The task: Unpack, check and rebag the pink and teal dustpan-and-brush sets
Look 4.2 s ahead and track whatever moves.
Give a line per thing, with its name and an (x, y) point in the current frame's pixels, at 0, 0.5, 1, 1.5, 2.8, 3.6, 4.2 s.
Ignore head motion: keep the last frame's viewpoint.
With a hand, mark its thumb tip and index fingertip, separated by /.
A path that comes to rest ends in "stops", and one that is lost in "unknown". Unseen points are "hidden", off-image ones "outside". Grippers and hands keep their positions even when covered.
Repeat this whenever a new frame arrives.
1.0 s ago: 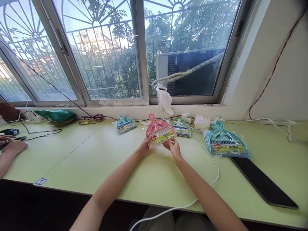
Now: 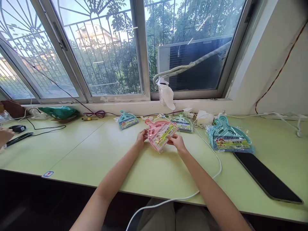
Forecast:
pink dustpan: (160, 133) (158, 140) (162, 136) (165, 131) (165, 134) (154, 143) (148, 147)
pink hand brush: (158, 132) (157, 138) (160, 135) (163, 130) (168, 132) (179, 132) (178, 154)
colorful paper label: (165, 136) (165, 139) (169, 135) (171, 133) (165, 147) stops
clear plastic bag: (159, 135) (150, 137) (140, 131) (130, 131) (128, 134) stops
left hand: (147, 128)/(148, 129) (146, 127)/(147, 127) (137, 126)/(136, 127) (124, 125)/(115, 122) (164, 145)/(164, 133) unknown
right hand: (165, 136)/(167, 136) (164, 139)/(165, 138) (169, 134)/(169, 133) (172, 132)/(172, 132) (164, 137)/(166, 133) (176, 128)/(179, 132) (173, 144)/(178, 146)

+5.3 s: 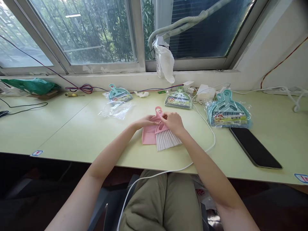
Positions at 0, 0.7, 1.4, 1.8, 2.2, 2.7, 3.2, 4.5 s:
pink dustpan: (151, 132) (159, 127) (159, 127) (158, 119) (148, 107) (147, 107) (146, 107) (157, 111)
pink hand brush: (164, 132) (159, 126) (159, 125) (157, 117) (146, 105) (145, 105) (145, 105) (156, 109)
colorful paper label: (162, 125) (162, 125) (162, 125) (162, 125) (159, 127) (165, 129) (164, 129) (161, 116)
left hand: (160, 124)/(162, 120) (158, 117)/(158, 120) (158, 116)/(156, 120) (153, 117)/(155, 113) (145, 108)/(144, 103) (146, 109)/(143, 105) (146, 110)/(143, 104) (157, 119)/(157, 105)
right hand: (161, 116)/(162, 119) (161, 117)/(160, 115) (160, 116)/(160, 114) (167, 112)/(165, 116) (161, 123)/(161, 119) (164, 127)/(164, 115) (165, 128)/(164, 124) (163, 115)/(168, 114)

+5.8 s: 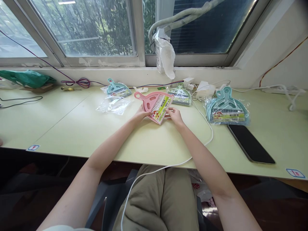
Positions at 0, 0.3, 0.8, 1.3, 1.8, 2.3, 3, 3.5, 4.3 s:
clear plastic bag: (114, 105) (114, 105) (114, 105) (114, 105) (112, 105) (132, 104) (131, 103) (138, 97) (150, 98)
left hand: (156, 113)/(155, 100) (155, 113)/(154, 100) (156, 113)/(156, 100) (156, 113)/(157, 101) (131, 106)/(129, 98) (131, 105)/(134, 106) (129, 102)/(129, 102) (140, 103)/(143, 101) (143, 99)/(145, 95)

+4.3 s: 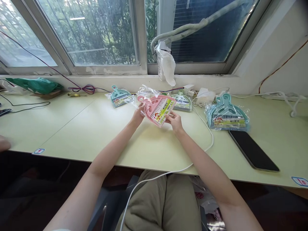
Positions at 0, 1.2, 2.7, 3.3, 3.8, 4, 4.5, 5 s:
colorful paper label: (164, 111) (167, 110) (166, 112) (166, 112) (161, 108) (157, 109) (160, 114) (160, 114)
clear plastic bag: (152, 104) (159, 103) (160, 107) (161, 107) (156, 105) (156, 107) (159, 111) (158, 112)
left hand: (146, 105)/(147, 101) (162, 115)/(162, 111) (161, 116)/(160, 112) (162, 116)/(161, 115) (153, 113)/(154, 111) (149, 113)/(151, 110) (152, 116)/(155, 113) (151, 117)/(154, 115)
right hand: (163, 113)/(165, 112) (166, 112)/(169, 112) (165, 115)/(168, 114) (166, 116)/(168, 114) (184, 108)/(179, 104) (176, 111)/(173, 104) (172, 109)/(175, 111) (172, 109)/(174, 111)

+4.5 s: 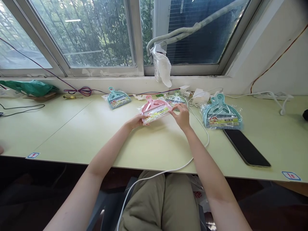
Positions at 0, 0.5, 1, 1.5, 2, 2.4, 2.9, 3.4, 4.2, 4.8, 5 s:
pink dustpan: (155, 109) (155, 110) (157, 111) (158, 110) (161, 108) (160, 107) (159, 107) (159, 108) (160, 109) (174, 104) (174, 103)
pink hand brush: (154, 107) (154, 108) (156, 109) (157, 108) (161, 107) (159, 105) (159, 105) (159, 106) (160, 108) (174, 103) (174, 101)
colorful paper label: (157, 115) (157, 115) (159, 117) (160, 117) (162, 116) (160, 115) (159, 116) (159, 116) (161, 117) (173, 112) (173, 109)
clear plastic bag: (155, 112) (155, 112) (157, 113) (158, 112) (161, 111) (160, 109) (159, 110) (159, 110) (160, 111) (174, 106) (174, 105)
left hand: (149, 117)/(152, 114) (149, 118)/(151, 116) (153, 121)/(153, 120) (153, 123)/(155, 117) (152, 112)/(157, 115) (153, 112)/(152, 110) (151, 112)/(151, 110) (156, 117)/(151, 112) (155, 114)/(150, 116) (166, 107)/(162, 108) (167, 106)/(163, 105)
right hand: (169, 110)/(171, 111) (169, 109)/(171, 112) (170, 110)/(172, 112) (170, 111)/(173, 108) (172, 112)/(173, 111) (170, 112)/(171, 109) (165, 113)/(170, 111) (163, 116)/(169, 111) (169, 115)/(171, 112) (183, 112)/(184, 111) (184, 110)/(185, 108)

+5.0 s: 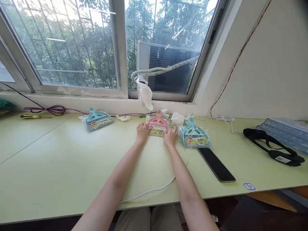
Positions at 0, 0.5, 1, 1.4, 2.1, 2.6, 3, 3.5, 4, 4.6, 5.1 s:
bagged teal dustpan set: (98, 120) (98, 120) (98, 120) (98, 120) (98, 120) (99, 120) (99, 120) (99, 120) (100, 119) (101, 122) (116, 125)
left hand: (151, 128)/(147, 126) (156, 133)/(157, 133) (155, 134)/(159, 133) (157, 131)/(159, 131) (140, 132)/(145, 132) (92, 129)/(95, 124) (87, 128)/(84, 123) (89, 126)/(84, 124) (92, 127)/(86, 127) (91, 128)/(89, 127) (108, 131)/(107, 127)
right hand: (166, 131)/(168, 129) (167, 131)/(169, 125) (163, 130)/(160, 128) (161, 131)/(158, 130) (160, 132)/(158, 133) stops

